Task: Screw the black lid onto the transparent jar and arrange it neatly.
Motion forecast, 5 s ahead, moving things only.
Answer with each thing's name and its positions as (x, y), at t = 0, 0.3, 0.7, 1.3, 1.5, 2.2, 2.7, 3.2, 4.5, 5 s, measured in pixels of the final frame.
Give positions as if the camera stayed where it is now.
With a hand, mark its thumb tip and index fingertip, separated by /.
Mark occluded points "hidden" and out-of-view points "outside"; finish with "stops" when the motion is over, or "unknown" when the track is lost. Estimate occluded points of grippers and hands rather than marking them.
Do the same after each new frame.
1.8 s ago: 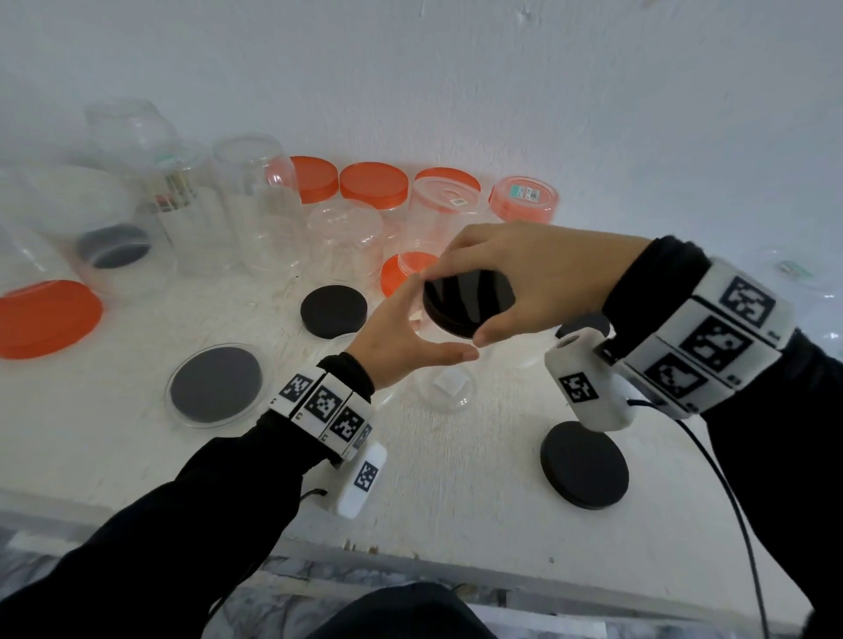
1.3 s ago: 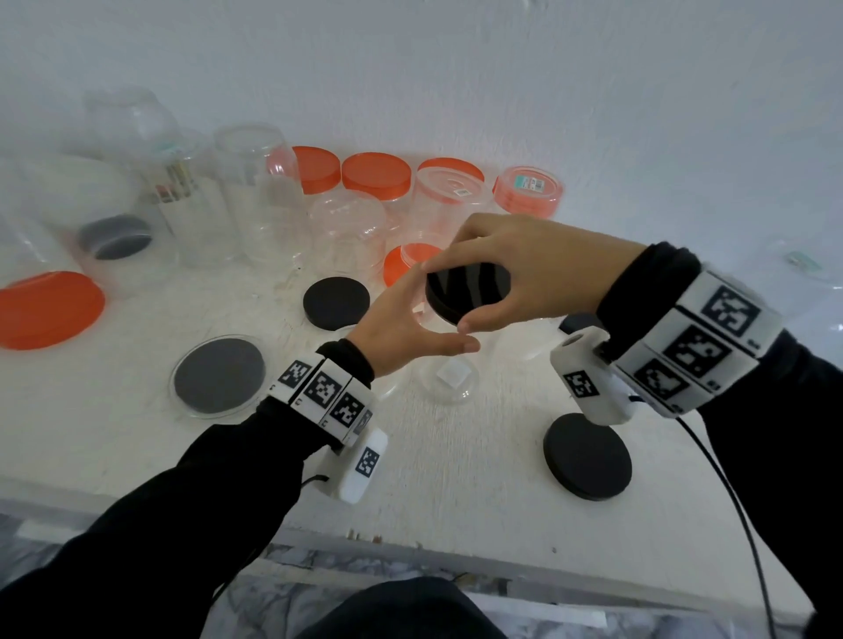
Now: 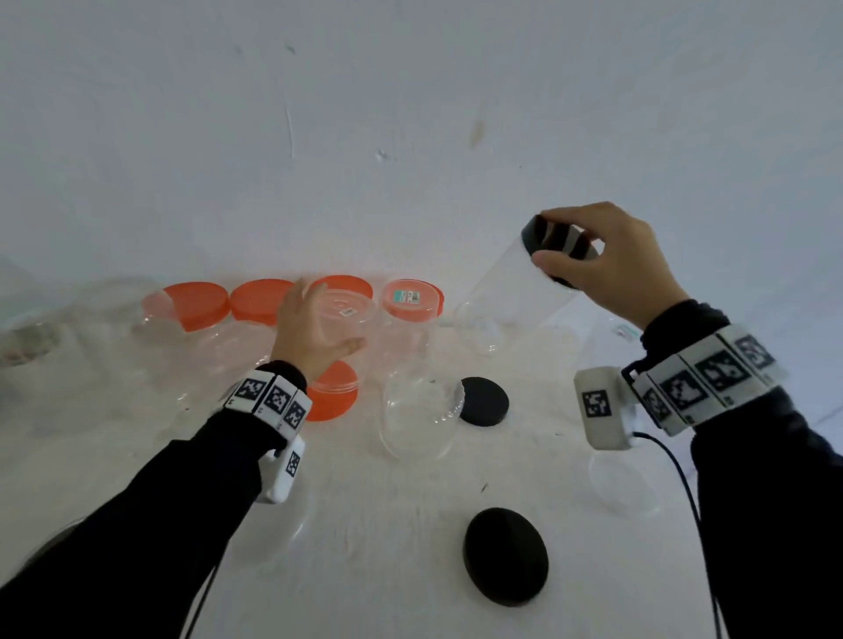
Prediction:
black screw lid: (556, 246) (523, 284) (489, 284) (465, 278) (465, 276) (472, 276) stops
tall transparent jar: (514, 295) (495, 324) (470, 324) (460, 321) stops
black screw lid: (506, 556) (506, 556) (506, 556) (506, 556) (506, 556) (506, 556) (510, 567) (493, 558) (163, 466) (169, 427)
tall transparent jar: hidden hidden hidden hidden hidden (657, 433) (657, 433) (631, 471) (308, 395) (299, 457)
left hand: (362, 339)/(324, 284) (351, 332)/(311, 288) (352, 334)/(314, 290) (350, 332)/(310, 288) (350, 333)/(312, 289) (476, 396)/(478, 377) (489, 612)/(564, 543) (481, 588)/(543, 540) (170, 499)/(178, 405) (177, 464)/(173, 379)
right hand: (536, 254)/(542, 216) (503, 296)/(513, 265) (476, 300)/(484, 276) (460, 300)/(462, 267) (459, 299)/(463, 267) (520, 350)/(523, 323) (630, 436)/(635, 371) (625, 464)/(621, 391) (344, 449)/(366, 394) (328, 512)/(350, 444)

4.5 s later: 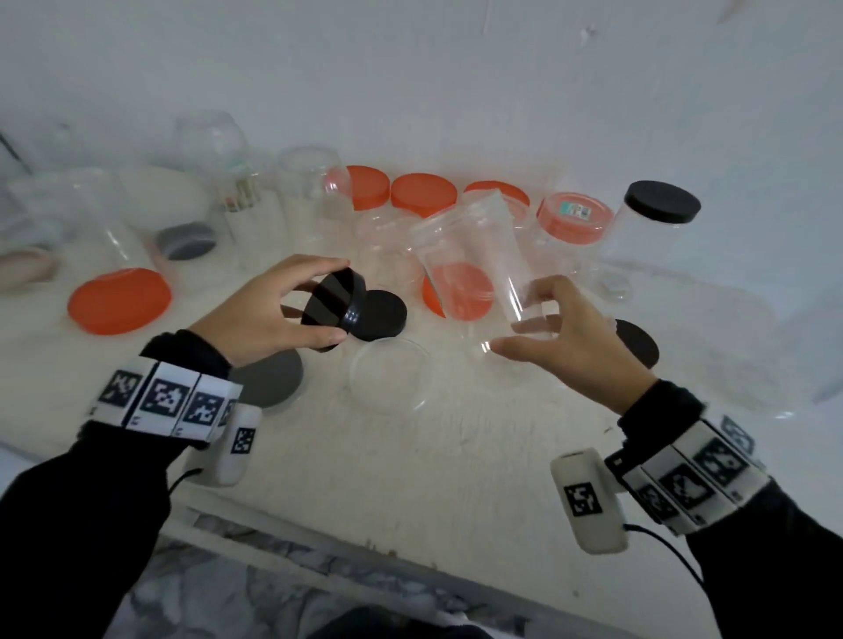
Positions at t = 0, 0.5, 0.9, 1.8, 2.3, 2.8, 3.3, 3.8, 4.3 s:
black screw lid: (335, 308) (346, 275) (388, 279) (492, 306) (487, 303) (482, 308) stops
tall transparent jar: (481, 267) (453, 329) (466, 351) (469, 369) (468, 364) (463, 368) (460, 365) stops
left hand: (343, 331)/(353, 259) (353, 304)/(355, 233) (397, 300)/(405, 237) (499, 335)/(513, 291) (487, 370)/(464, 253) (497, 366)/(470, 281) (492, 364)/(471, 282) (495, 366)/(473, 284) (488, 368)/(480, 283)
right hand: (488, 340)/(518, 295) (457, 392)/(486, 342) (469, 404)/(498, 341) (479, 392)/(497, 344) (532, 334)/(527, 246) (494, 344)/(420, 269) (498, 347)/(420, 291) (451, 344)/(443, 278) (467, 355)/(438, 278)

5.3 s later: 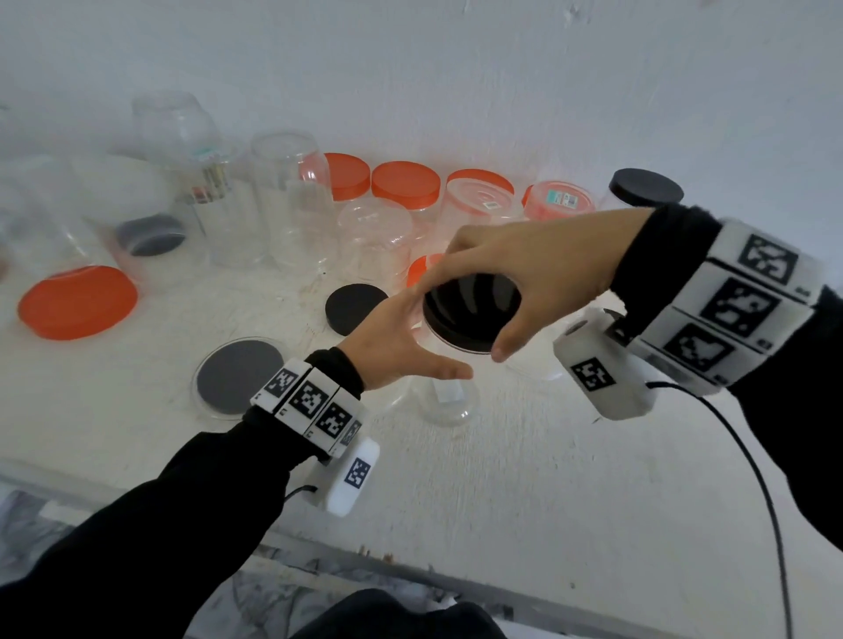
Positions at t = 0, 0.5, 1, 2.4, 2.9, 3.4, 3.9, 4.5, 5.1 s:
black screw lid: (472, 310) (474, 313) (475, 314) (479, 313) (476, 314) (497, 330) (706, 344) (749, 281) (718, 234)
tall transparent jar: (454, 370) (456, 373) (457, 374) (460, 373) (459, 376) (476, 387) (651, 400) (699, 339) (675, 290)
short wide transparent jar: (566, 323) (566, 323) (566, 323) (566, 323) (566, 323) (566, 323) (566, 323) (579, 324) (533, 307)
left hand: (476, 372)/(470, 283) (490, 373)/(470, 284) (493, 377)/(464, 283) (491, 378)/(470, 283) (486, 380)/(473, 287) (507, 398)/(499, 302) (551, 340)/(558, 285) (592, 342)/(589, 287) (542, 328)/(539, 280)
right hand: (481, 364)/(410, 294) (463, 359)/(418, 290) (456, 355)/(417, 292) (446, 348)/(425, 275) (456, 354)/(429, 280) (479, 368)/(455, 285) (686, 390)/(686, 292) (730, 317)/(757, 268) (702, 267)/(720, 227)

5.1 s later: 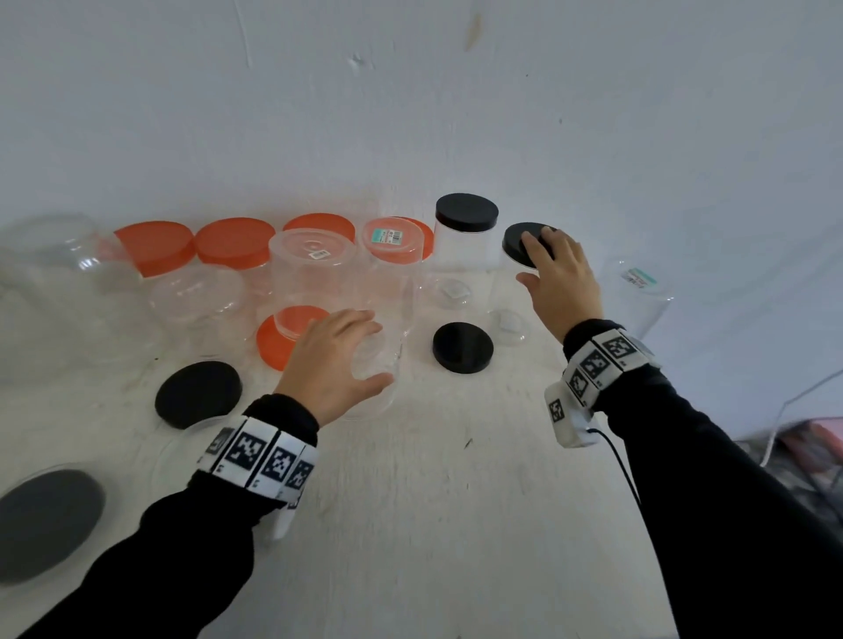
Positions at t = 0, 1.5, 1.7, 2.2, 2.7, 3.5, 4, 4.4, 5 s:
black screw lid: (462, 347) (480, 343) (465, 346) (473, 364) (490, 360) (211, 359) (47, 429) (61, 446) (220, 425)
tall transparent jar: (630, 300) (630, 300) (630, 300) (596, 320) (595, 319) (382, 325) (264, 422) (285, 452) (284, 468)
short wide transparent jar: (362, 358) (346, 353) stops
left hand: (391, 370)/(380, 321) (501, 361)/(490, 316) (493, 385)/(487, 333) (479, 393)/(479, 352) (503, 390)/(499, 338) (246, 396)/(237, 311) (74, 470)/(79, 372) (87, 494)/(105, 393) (239, 475)/(264, 385)
right hand: (524, 276)/(529, 238) (600, 313)/(613, 262) (597, 328)/(608, 269) (594, 344)/(611, 274) (608, 353)/(642, 288) (397, 401)/(434, 337) (282, 500)/(319, 417) (287, 530)/(326, 436) (301, 503)/(323, 430)

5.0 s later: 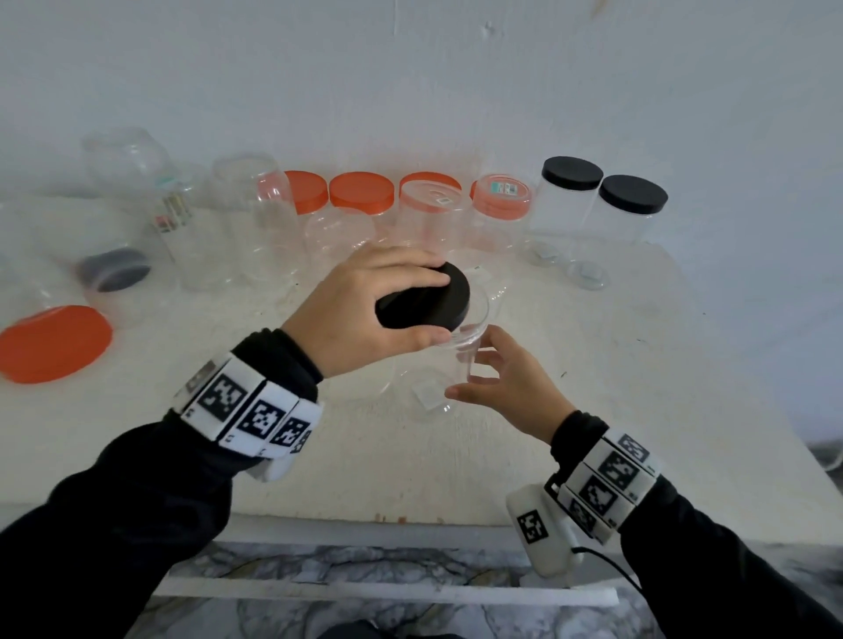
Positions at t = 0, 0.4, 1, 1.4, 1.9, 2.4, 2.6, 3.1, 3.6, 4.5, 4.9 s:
black screw lid: (424, 298) (450, 302) (441, 302) (435, 306) (436, 307) (435, 307) (432, 306) (439, 312) stops
tall transparent jar: (441, 353) (438, 364) (433, 363) (429, 366) (429, 367) (428, 367) (428, 368) (432, 372) stops
left hand: (448, 327)/(448, 277) (471, 332)/(473, 285) (453, 367)/(424, 274) (461, 358)/(429, 287) (453, 360)/(431, 289) (456, 361)/(434, 287) (458, 362)/(435, 290) (461, 369)/(435, 293) (465, 368)/(433, 290) (472, 373)/(433, 296) (465, 372)/(435, 297)
right hand: (444, 388)/(458, 337) (444, 386)/(460, 337) (460, 319)/(430, 241) (443, 346)/(370, 284) (462, 347)/(379, 290) (451, 351)/(381, 292) (437, 352)/(385, 285) (389, 337)/(437, 288) (397, 333)/(408, 285) (452, 358)/(383, 302) (444, 364)/(386, 290)

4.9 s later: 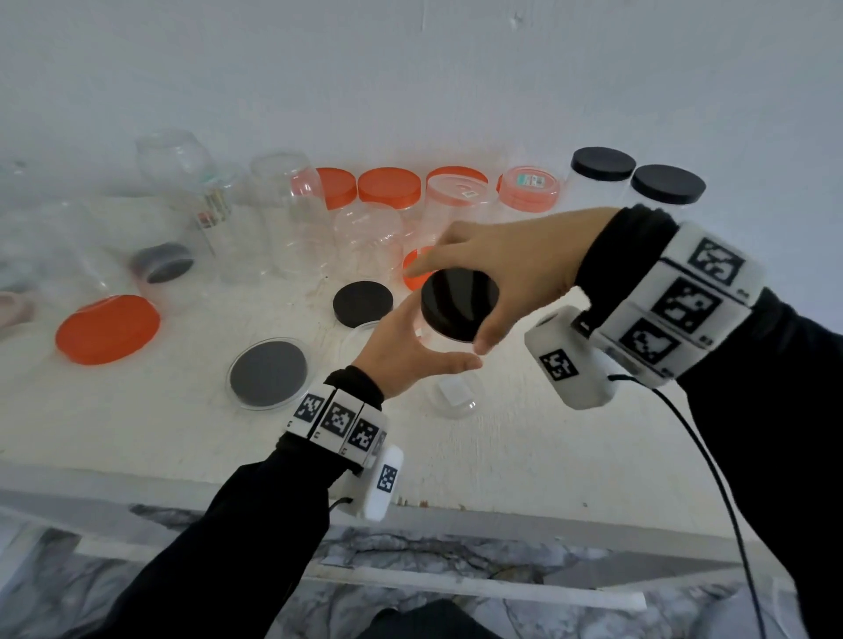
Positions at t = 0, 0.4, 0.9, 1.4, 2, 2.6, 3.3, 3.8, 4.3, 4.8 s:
black screw lid: (462, 303) (466, 304) (463, 303) (462, 304) (461, 305) (465, 299) (644, 238) (619, 207) (610, 192) (632, 190)
tall transparent jar: (457, 364) (457, 364) (455, 363) (456, 363) (455, 362) (461, 359) (618, 294) (598, 258) (590, 242) (586, 258)
left hand: (487, 360)/(459, 288) (477, 358)/(457, 285) (484, 360)/(457, 286) (483, 357)/(459, 285) (489, 360)/(461, 289) (489, 357)/(467, 285) (526, 281)/(506, 244) (526, 288)/(501, 252) stops
right hand: (466, 351)/(410, 280) (427, 320)/(439, 262) (439, 334)/(423, 269) (434, 327)/(428, 265) (435, 337)/(415, 283) (443, 330)/(433, 280) (634, 265)/(637, 242) (592, 257)/(612, 213) (585, 238)/(605, 198) (526, 215)/(548, 158)

